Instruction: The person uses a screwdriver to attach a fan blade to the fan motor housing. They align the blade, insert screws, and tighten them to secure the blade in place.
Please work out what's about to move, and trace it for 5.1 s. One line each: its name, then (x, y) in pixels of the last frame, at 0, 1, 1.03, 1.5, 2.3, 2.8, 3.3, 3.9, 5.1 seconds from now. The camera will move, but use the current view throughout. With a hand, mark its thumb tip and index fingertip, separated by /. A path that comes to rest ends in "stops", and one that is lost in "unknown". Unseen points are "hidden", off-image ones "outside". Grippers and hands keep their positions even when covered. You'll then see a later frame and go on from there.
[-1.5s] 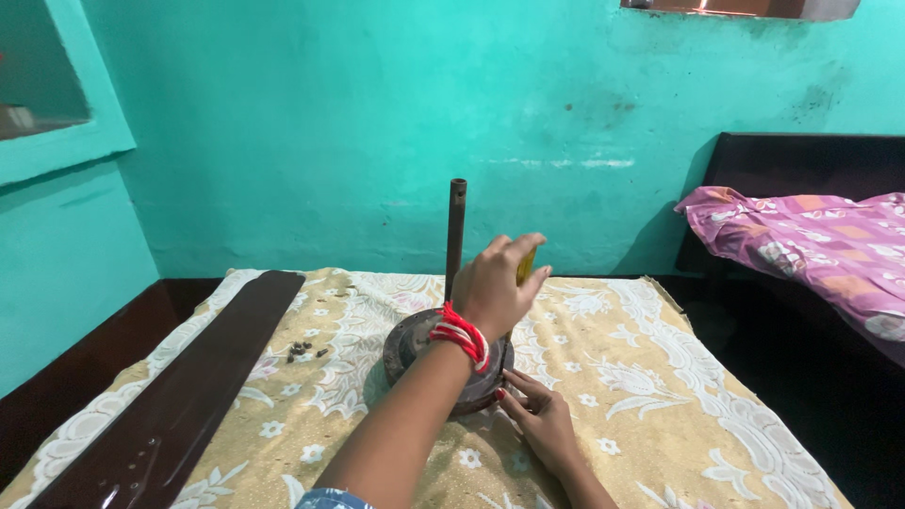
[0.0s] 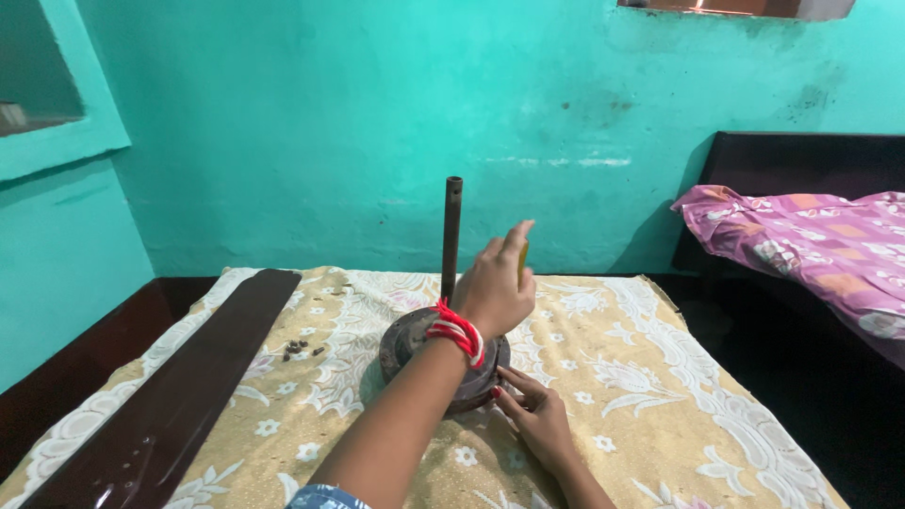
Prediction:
right hand: (497, 392)/(498, 368) (496, 391)/(498, 367) (496, 391)/(498, 367) (503, 391)/(497, 367) (524, 404)/(501, 370) (516, 392)/(503, 368) (512, 397)/(504, 368) (511, 400)/(501, 368) (502, 393)/(499, 369)

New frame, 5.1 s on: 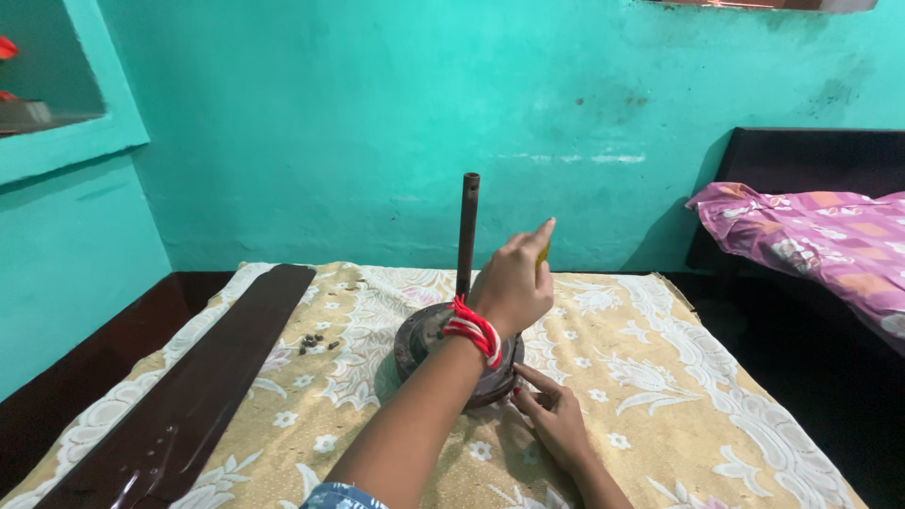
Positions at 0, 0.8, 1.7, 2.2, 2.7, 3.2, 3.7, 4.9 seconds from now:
yellow-handled screwdriver: (540, 263) (533, 268) (534, 267) (531, 269) (533, 266) (533, 270) (534, 267) (497, 257)
left hand: (552, 259)/(558, 214) (552, 262)/(544, 233) (554, 257)/(550, 229) (546, 263)/(547, 228) (547, 256)/(554, 218) (552, 257)/(553, 224) (552, 261)/(552, 224) (502, 249)/(495, 197)
right hand: (517, 392)/(514, 367) (519, 390)/(515, 366) (518, 373)/(513, 358) (516, 373)/(505, 357) (516, 373)/(514, 366) (514, 373)/(514, 365) (512, 374)/(511, 368) (517, 351)/(508, 346)

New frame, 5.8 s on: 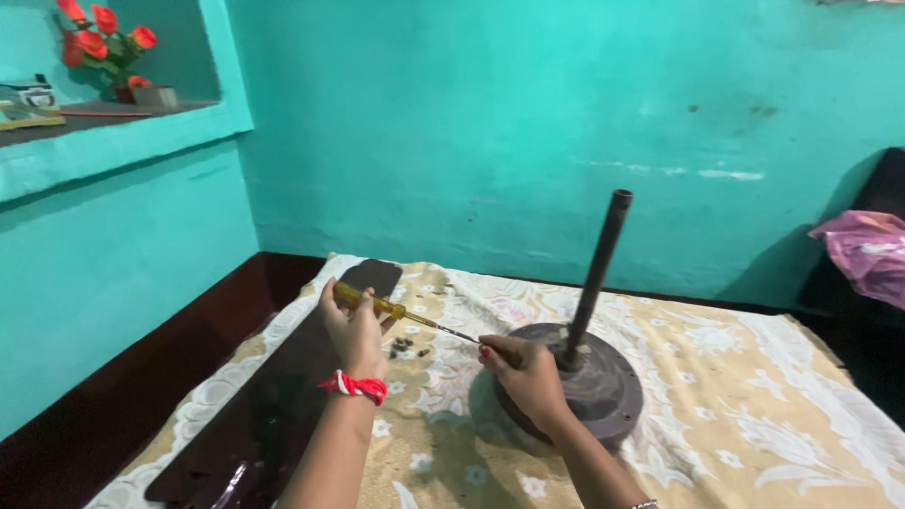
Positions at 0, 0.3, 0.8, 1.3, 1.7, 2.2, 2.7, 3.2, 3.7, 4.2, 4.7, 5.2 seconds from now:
yellow-handled screwdriver: (400, 312) (360, 323) (329, 348) (304, 364) (368, 398) (502, 334) (642, 367) (622, 385) (613, 396) (403, 383) (356, 402) (361, 399)
small dark screw: (484, 346) (466, 360) (416, 380) (397, 388) stops
left hand: (370, 293)/(338, 277) (327, 313)/(290, 303) (298, 336)/(252, 331) (266, 349)/(215, 343) (364, 345)/(349, 325) (508, 302)/(489, 262) (633, 377)/(665, 339) (633, 389)/(645, 350) (629, 394)/(646, 353) (413, 333)/(410, 307) (357, 352)/(353, 334) (347, 343)/(359, 332)
right hand: (486, 351)/(484, 341) (459, 364)/(460, 348) (412, 379)/(401, 367) (398, 396)/(388, 375) (423, 376)/(415, 357) (591, 346)/(578, 322) (686, 409)/(679, 393) (655, 451)/(627, 421) (675, 414)/(644, 389) (518, 398)/(508, 386) (403, 396)/(396, 388) (418, 408)/(407, 388)

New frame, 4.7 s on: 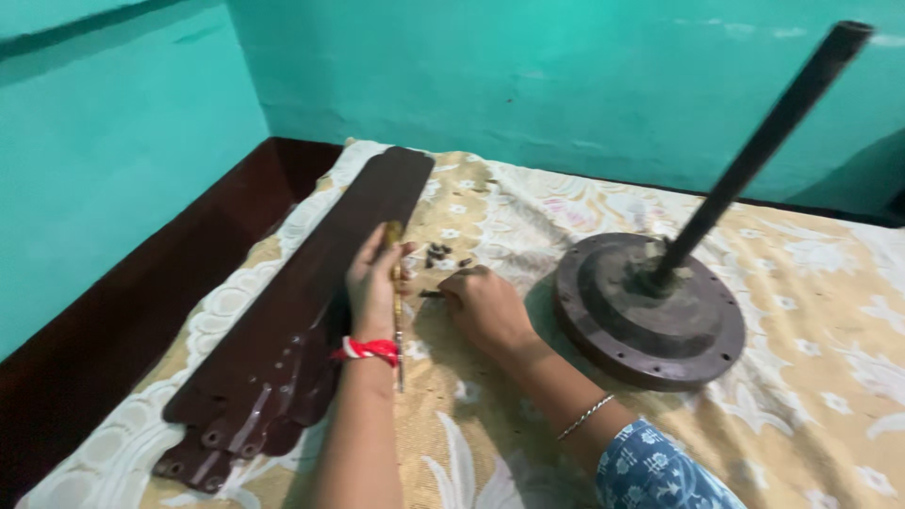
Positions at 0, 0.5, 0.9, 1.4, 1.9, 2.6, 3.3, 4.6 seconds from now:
yellow-handled screwdriver: (396, 300) (401, 298) (426, 296) (550, 265) (669, 246) (538, 283) hidden (541, 284)
fan motor housing with rod: (649, 307) (649, 307) (649, 307) (649, 307) (649, 307) (649, 307) (655, 305) (669, 300)
left hand: (395, 246)/(389, 224) (383, 235)/(396, 222) (426, 244)/(429, 215) (562, 239)/(541, 184) (675, 243)/(668, 227) (539, 282)/(531, 250) (579, 262)/(560, 289) (594, 289)/(585, 310)
right hand: (451, 298)/(441, 289) (467, 311)/(453, 288) (555, 294)/(545, 268) (747, 350)/(724, 304) (788, 348)/(774, 310) (746, 319)/(718, 323) (742, 317)/(719, 334) (760, 307)/(746, 337)

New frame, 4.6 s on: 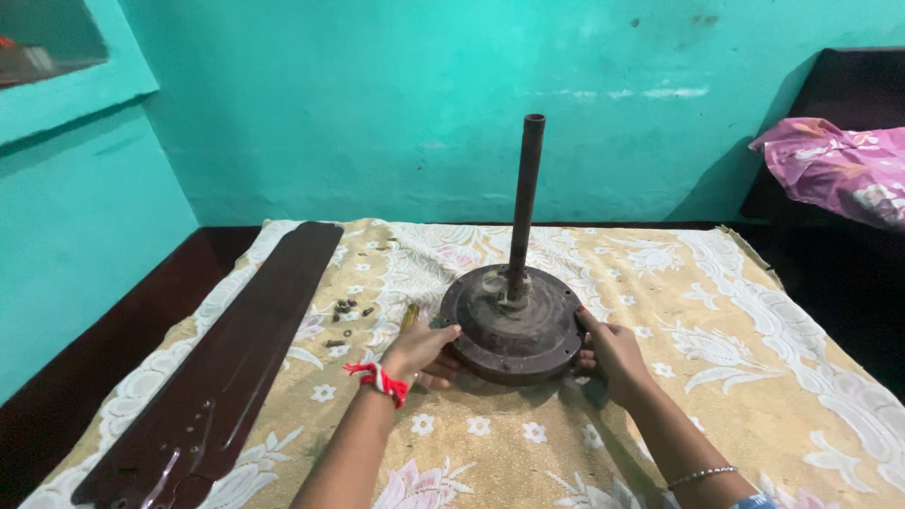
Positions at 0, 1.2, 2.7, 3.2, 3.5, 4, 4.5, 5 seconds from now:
yellow-handled screwdriver: (407, 324) (407, 324) (398, 349) (413, 286) (474, 247) (555, 252) (557, 251) (418, 298)
left hand: (454, 323)/(455, 343) (456, 333)/(456, 332) (413, 348)/(395, 344) (413, 268)/(399, 262) (474, 238)/(448, 212) (562, 248)/(534, 197) (559, 236)/(537, 188) (435, 288)/(425, 297)
right hand: (582, 314)/(581, 341) (578, 310)/(572, 315) (565, 319)/(577, 294) (575, 326)/(565, 318) (573, 328)/(565, 317) (570, 328)/(561, 316) (568, 331)/(559, 318) (568, 329)/(572, 319)

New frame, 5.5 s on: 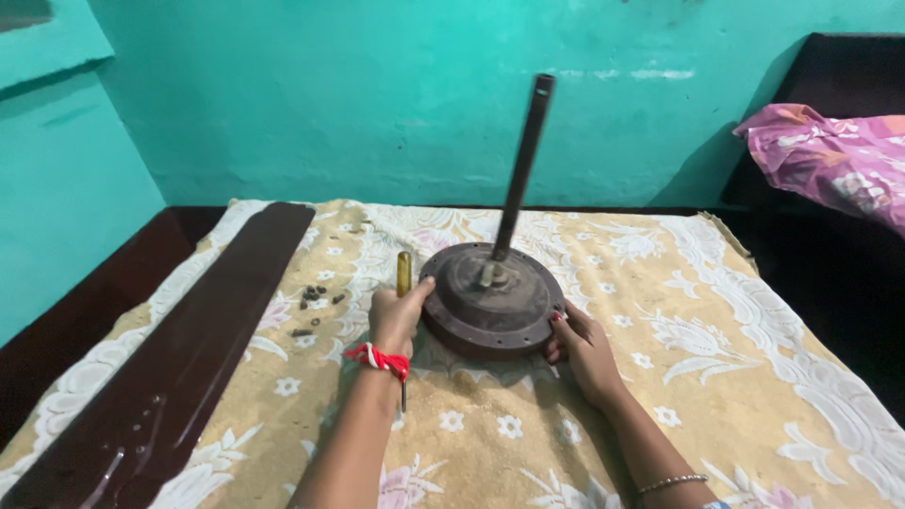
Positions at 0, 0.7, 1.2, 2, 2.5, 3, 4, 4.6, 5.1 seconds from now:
yellow-handled screwdriver: (403, 293) (395, 233) (552, 231) (565, 232) (565, 225) (575, 226) (565, 220) (570, 228) (570, 227)
left hand: (430, 283)/(421, 305) (414, 229)/(395, 209) (565, 215)/(540, 176) (578, 224)/(570, 151) (578, 210)/(577, 141) (582, 220)/(597, 149) (584, 186)/(579, 131) (590, 196)/(591, 139) (600, 192)/(586, 151)
right hand: (559, 320)/(551, 301) (555, 321)/(554, 303) (549, 323)/(551, 296) (550, 324)/(553, 294) (549, 324)/(552, 295) (542, 326)/(534, 318) (538, 329)/(548, 296) stops

